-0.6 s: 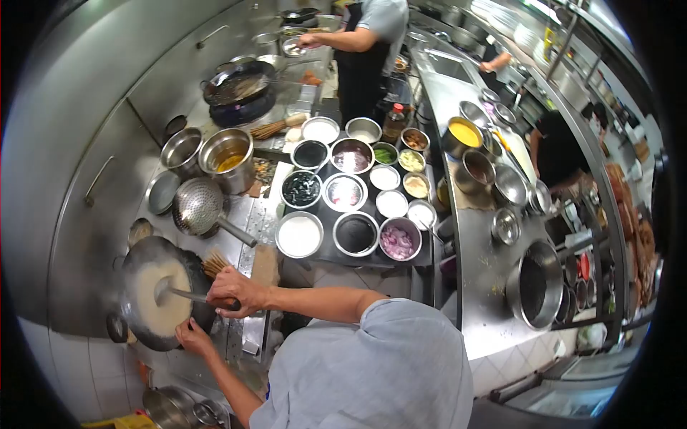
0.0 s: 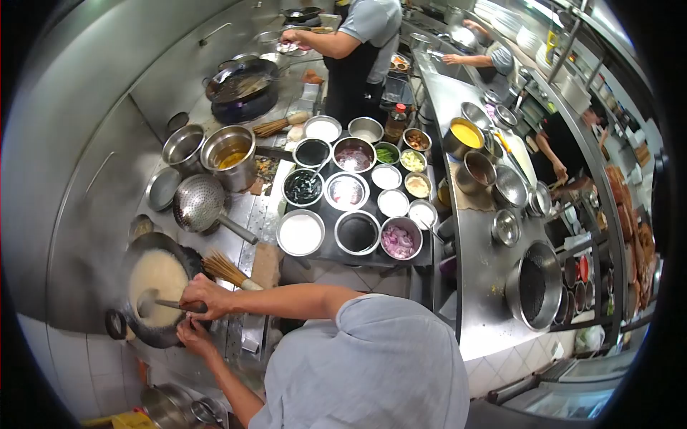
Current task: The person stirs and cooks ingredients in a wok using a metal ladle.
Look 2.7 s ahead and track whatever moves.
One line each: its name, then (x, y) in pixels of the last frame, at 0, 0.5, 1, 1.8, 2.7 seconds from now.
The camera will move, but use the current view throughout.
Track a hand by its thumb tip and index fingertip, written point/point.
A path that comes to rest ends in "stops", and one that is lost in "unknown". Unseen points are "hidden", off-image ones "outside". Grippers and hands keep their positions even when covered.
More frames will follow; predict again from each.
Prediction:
black wok with loop handles: (157, 290) (151, 293) (146, 308) stops
right hand: (194, 318)/(185, 306) (205, 299)/(190, 294) (220, 297)/(209, 290) (192, 306)/(177, 302) (210, 296)/(203, 290)

